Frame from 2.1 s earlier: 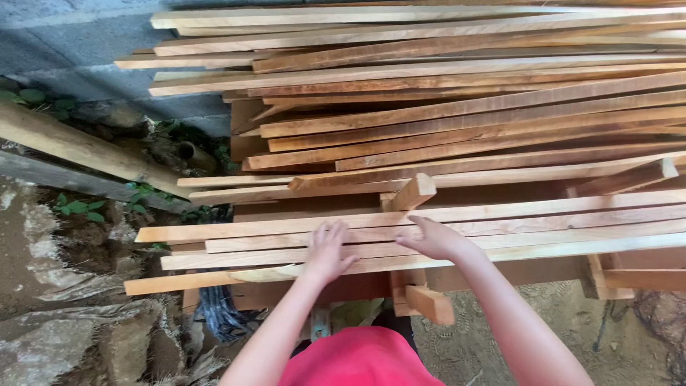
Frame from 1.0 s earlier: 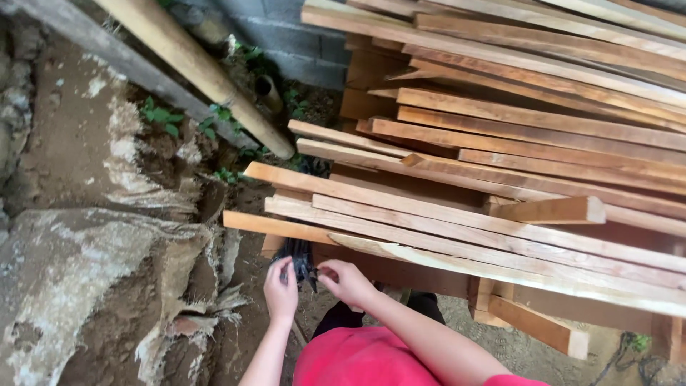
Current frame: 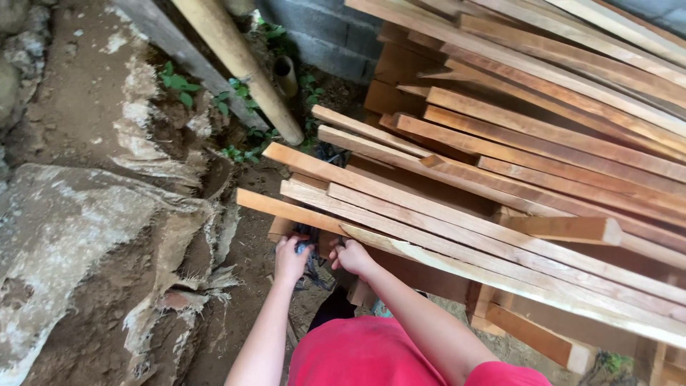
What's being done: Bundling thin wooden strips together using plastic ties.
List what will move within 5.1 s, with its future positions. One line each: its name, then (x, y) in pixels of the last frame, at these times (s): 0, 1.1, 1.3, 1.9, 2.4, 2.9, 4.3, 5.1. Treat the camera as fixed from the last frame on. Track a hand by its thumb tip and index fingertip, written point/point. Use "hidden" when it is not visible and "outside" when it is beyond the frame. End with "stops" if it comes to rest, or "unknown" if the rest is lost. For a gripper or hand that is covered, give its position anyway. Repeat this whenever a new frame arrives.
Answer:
dark plastic tie strip: (339, 242) (355, 261) (382, 277) (492, 207) (490, 249) (496, 255) (479, 297) (491, 289)
left hand: (313, 248)/(307, 240) (310, 246)/(301, 241) (310, 246)/(301, 241) (348, 250)/(319, 239) (508, 259)/(501, 259) (509, 262)/(501, 271) (422, 274)/(430, 270) (433, 293)/(440, 294)
right hand: (337, 245)/(331, 255) (368, 269)/(364, 272) (384, 275)/(384, 279) (511, 222)/(497, 222) (502, 261)/(491, 264) (495, 242)/(493, 226) (443, 198)/(446, 209) (521, 279)/(518, 267)

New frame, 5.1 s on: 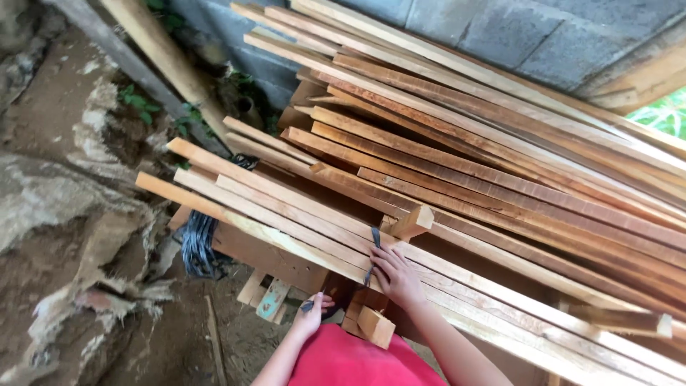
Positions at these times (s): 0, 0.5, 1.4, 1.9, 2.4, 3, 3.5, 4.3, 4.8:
dark plastic tie strip: (362, 287) (360, 286) (363, 277) (370, 219) (362, 220) (368, 229) (364, 208) (364, 232) (361, 237)
left hand: (318, 294)/(329, 300) (330, 307)/(337, 314) (327, 303)/(330, 315) (373, 288)/(367, 302) (367, 248)/(365, 255) (367, 236)/(364, 255) (382, 234)/(372, 243) (372, 203)/(367, 200) (360, 224)/(362, 232)
right hand: (373, 269)/(372, 257) (379, 271)/(379, 265) (377, 257)/(377, 261) (358, 220)/(357, 234) (360, 217)/(361, 232) (362, 242)/(358, 238) (363, 217)/(358, 217) (363, 226)/(371, 235) (365, 220)/(371, 233)

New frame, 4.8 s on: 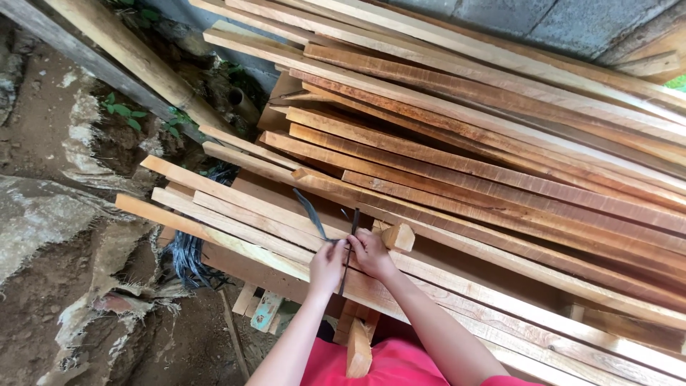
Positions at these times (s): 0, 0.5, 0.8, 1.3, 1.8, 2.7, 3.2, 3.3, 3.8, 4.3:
dark plastic tie strip: (346, 255) (346, 252) (345, 251) (342, 254) (341, 253) (341, 251) (343, 254) (344, 254) (346, 251) (350, 241)
left hand: (344, 242)/(348, 248) (344, 242)/(350, 242) (351, 243)/(351, 241) (345, 244)/(344, 240) (345, 243)/(344, 240) (347, 244)/(345, 240) (347, 245)/(346, 241) (347, 245)/(346, 241) (347, 240)/(349, 240) (357, 250)/(357, 249)
right hand: (348, 237)/(358, 249) (353, 225)/(350, 236) (350, 224)/(348, 234) (350, 241)/(345, 234) (349, 244)/(341, 235) (348, 247)/(352, 244) (360, 247)/(354, 238) (361, 244)/(355, 233) (360, 226)/(350, 220) (350, 208)/(357, 211)

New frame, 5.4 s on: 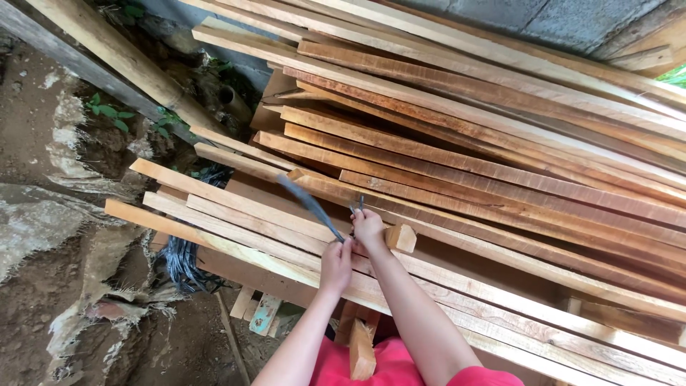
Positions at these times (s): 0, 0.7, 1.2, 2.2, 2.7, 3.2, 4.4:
dark plastic tie strip: (347, 240) (342, 221) (343, 237) (344, 249) stops
left hand: (351, 239)/(356, 253) (345, 216)/(347, 237) (344, 235)/(350, 251) (344, 239)/(341, 256) (311, 218)/(325, 237) (350, 247)/(344, 264) (349, 249)/(350, 265)

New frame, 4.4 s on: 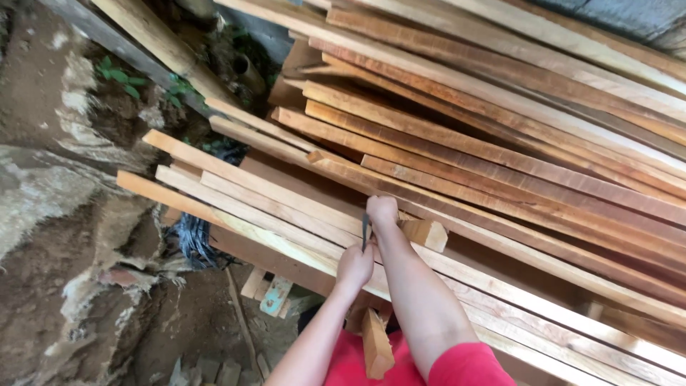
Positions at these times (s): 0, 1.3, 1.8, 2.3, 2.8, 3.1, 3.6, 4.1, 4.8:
left hand: (371, 244)/(370, 260) (370, 246)/(368, 262) (374, 234)/(372, 250) (374, 232)/(373, 247) (372, 238)/(367, 248) (370, 239)/(366, 247) (371, 236)/(370, 249) (372, 232)/(369, 246) (367, 239)/(369, 256)
right hand: (376, 199)/(372, 209) (374, 202)/(369, 208) (381, 192)/(373, 199) (383, 188)/(377, 196) (371, 199)/(367, 208) (372, 220)/(369, 227) (367, 218)/(365, 220) (371, 208)/(364, 213) (369, 208)/(367, 211)

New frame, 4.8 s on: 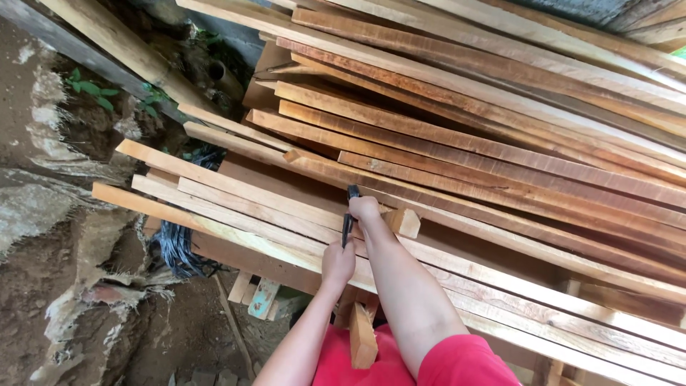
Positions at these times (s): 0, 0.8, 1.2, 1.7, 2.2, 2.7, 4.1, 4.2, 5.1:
dark plastic tie strip: (347, 233) (353, 221) (350, 214) (353, 216) (354, 216) (352, 218) stops
left hand: (351, 236)/(355, 254) (351, 200)/(346, 205) (347, 195)/(322, 170) (354, 212)/(351, 219) (351, 203)/(352, 216) (353, 216)/(351, 216) (354, 221)/(353, 219) (353, 222)/(354, 219) (346, 213)/(347, 220)
right hand: (354, 207)/(353, 210) (355, 210)/(346, 214) (347, 205)/(343, 212) (352, 203)/(349, 219) (351, 203)/(347, 218) (352, 206)/(345, 206) (361, 226)/(358, 220) (360, 229)/(359, 225) (358, 228)/(359, 228)

